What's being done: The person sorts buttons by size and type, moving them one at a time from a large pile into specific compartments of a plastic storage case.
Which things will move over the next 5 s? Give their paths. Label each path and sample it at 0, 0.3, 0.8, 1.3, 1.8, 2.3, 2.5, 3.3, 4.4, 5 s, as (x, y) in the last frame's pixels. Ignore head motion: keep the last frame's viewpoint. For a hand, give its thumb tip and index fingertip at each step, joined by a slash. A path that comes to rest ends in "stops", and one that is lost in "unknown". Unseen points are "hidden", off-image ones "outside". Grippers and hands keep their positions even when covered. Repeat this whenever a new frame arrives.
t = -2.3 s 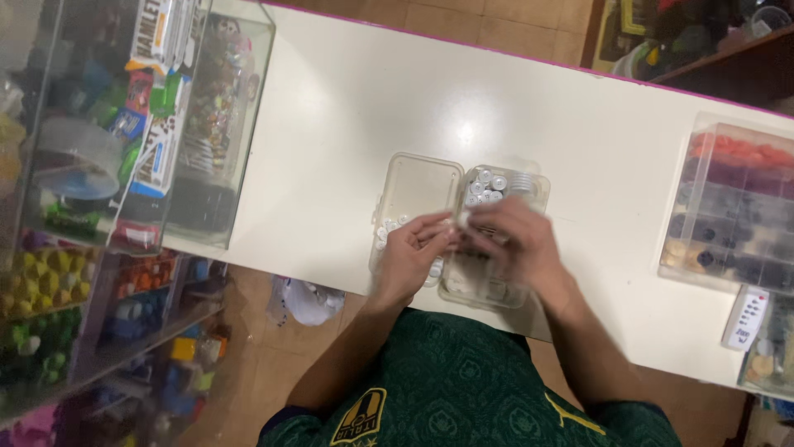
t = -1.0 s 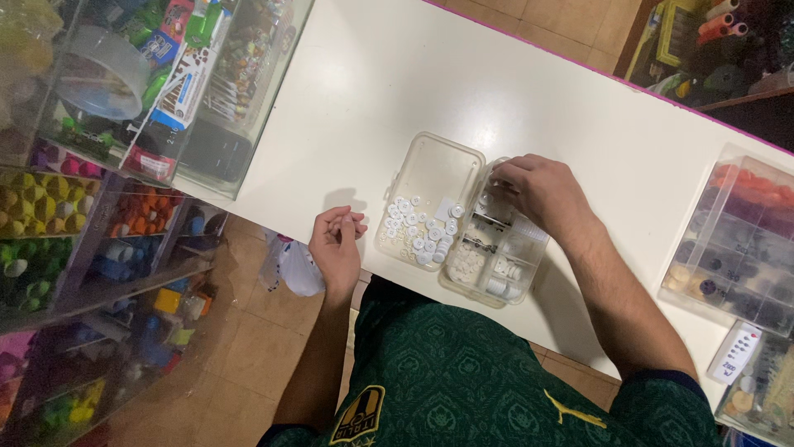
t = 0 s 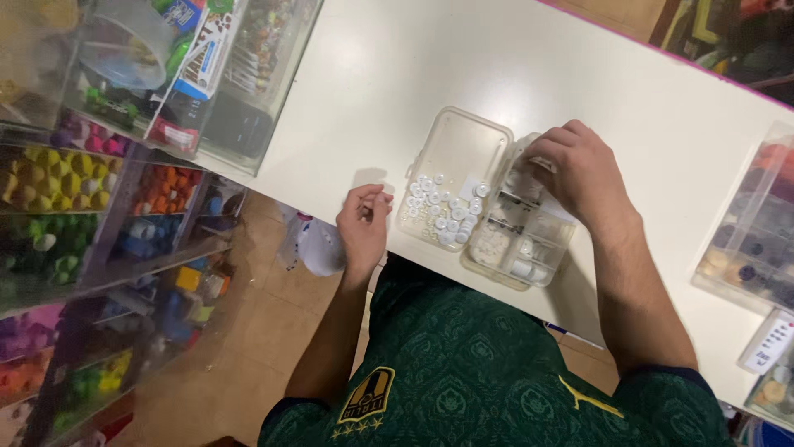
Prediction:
white round button: hidden hidden hidden (434, 176) (502, 188) (537, 197) (544, 199) (507, 189) hidden hidden
left hand: (381, 196)/(381, 188) (387, 195)/(390, 186) (393, 198)/(399, 191) (412, 190)/(419, 179) (463, 191)/(474, 179) (476, 191)/(482, 184) (475, 199)/(480, 185) (500, 204)/(501, 194) (517, 216)/(533, 206) (529, 224)/(540, 210)
right hand: (531, 170)/(528, 159) (520, 157)/(519, 150) (427, 197)/(427, 184) (440, 183)/(439, 178) (494, 193)/(517, 179) (535, 199)/(549, 187) (542, 204)/(556, 189) (505, 195)/(517, 183) (504, 211)/(504, 197) (518, 219)/(525, 210)

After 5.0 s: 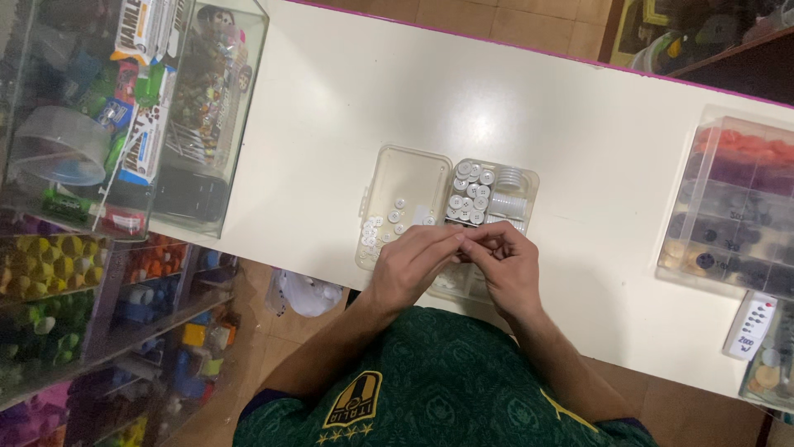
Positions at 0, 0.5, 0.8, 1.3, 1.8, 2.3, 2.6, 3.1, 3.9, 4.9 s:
white round button: hidden (484, 200) (462, 198) hidden hidden hidden hidden hidden hidden hidden
left hand: (461, 250)/(466, 236) (477, 214)/(479, 194) (423, 199)/(431, 187) (364, 209)/(372, 196) (329, 216)/(332, 209) (333, 218)/(337, 209) (334, 219)/(339, 212) (336, 224)/(342, 220) (345, 228)/(352, 224) (387, 234)/(392, 232)
right hand: (462, 242)/(470, 231) (472, 203)/(487, 188) (465, 205)/(463, 195) (459, 209)/(462, 202) (475, 186)/(479, 178) (466, 193)/(463, 188) (407, 214)/(399, 210) (422, 209)/(425, 204) (466, 193)/(481, 185) (432, 220)/(443, 208)

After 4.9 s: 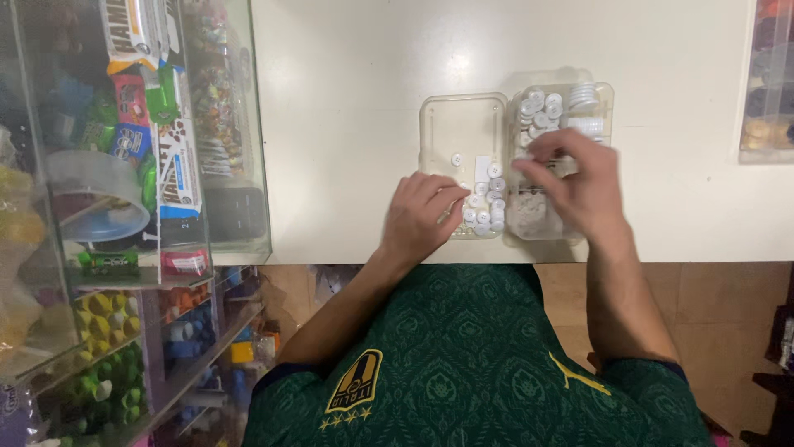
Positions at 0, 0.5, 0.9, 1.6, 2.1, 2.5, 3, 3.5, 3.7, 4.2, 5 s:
small white button: hidden hidden hidden hidden hidden (494, 170) (511, 167) (550, 135) hidden hidden hidden
left hand: (459, 198)/(467, 194) (455, 178)/(466, 174) (434, 178)/(443, 174) (467, 185)/(476, 173) (455, 164)/(459, 157) (487, 172)/(490, 162) (505, 175)/(505, 166) (422, 180)/(425, 172) (423, 189)/(424, 178) stops
right hand: (511, 168)/(523, 151) (546, 120)/(549, 113) (540, 134)/(541, 125) (539, 134)/(543, 124) (548, 146)/(553, 145) (557, 153)/(563, 152) (518, 169)/(515, 165) (553, 133)/(555, 127) (513, 187)/(509, 178) (494, 202)/(503, 186) (573, 148)/(579, 131)

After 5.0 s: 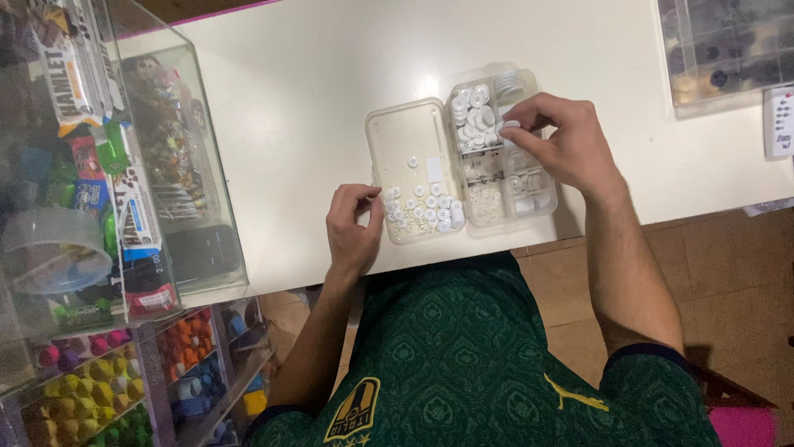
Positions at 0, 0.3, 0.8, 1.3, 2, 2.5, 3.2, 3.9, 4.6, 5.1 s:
white round button: (510, 125) (495, 113) (491, 112) hidden hidden hidden hidden hidden hidden hidden
white round button: hidden hidden hidden hidden hidden hidden hidden (509, 137) (558, 145) (553, 181)
left hand: (377, 198)/(378, 191) (377, 197)/(379, 188) (376, 196)/(376, 187) (377, 196)/(377, 186) (378, 198)/(379, 188) (379, 198)/(379, 188) (379, 199)/(380, 189) (377, 198)/(378, 188) (359, 202)/(352, 191) (393, 213)/(383, 197)
right hand: (503, 134)/(504, 117) (494, 122)/(493, 109) (492, 117)/(488, 109) (499, 115)/(492, 107) (494, 129)/(492, 112) (492, 131)/(488, 112) (495, 127)/(493, 112) (510, 150)/(503, 131) (559, 153)/(552, 142) (553, 189)/(546, 180)

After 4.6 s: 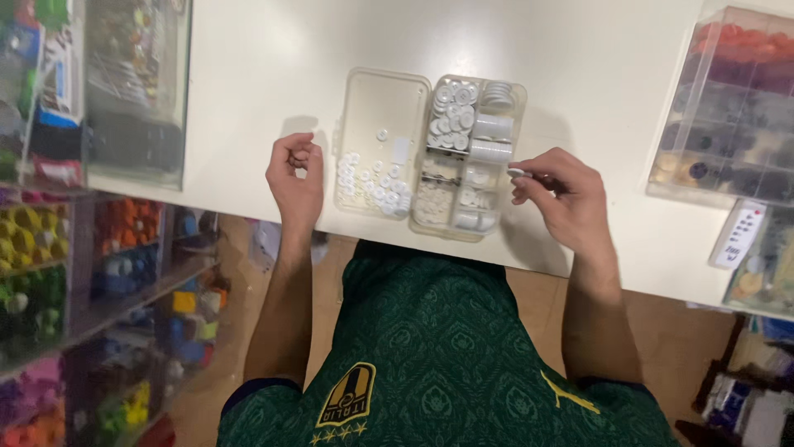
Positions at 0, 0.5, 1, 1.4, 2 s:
white round button: (515, 171) (497, 204) (432, 194) stops
left hand: (314, 151)/(309, 137) (343, 175)/(336, 156) (345, 186)/(340, 166) (397, 208)/(404, 184) (404, 202)/(398, 194)
right hand: (516, 179)/(512, 166) (495, 212)/(492, 200) (440, 196)/(434, 191) (443, 207)/(435, 195) (450, 216)/(439, 196)

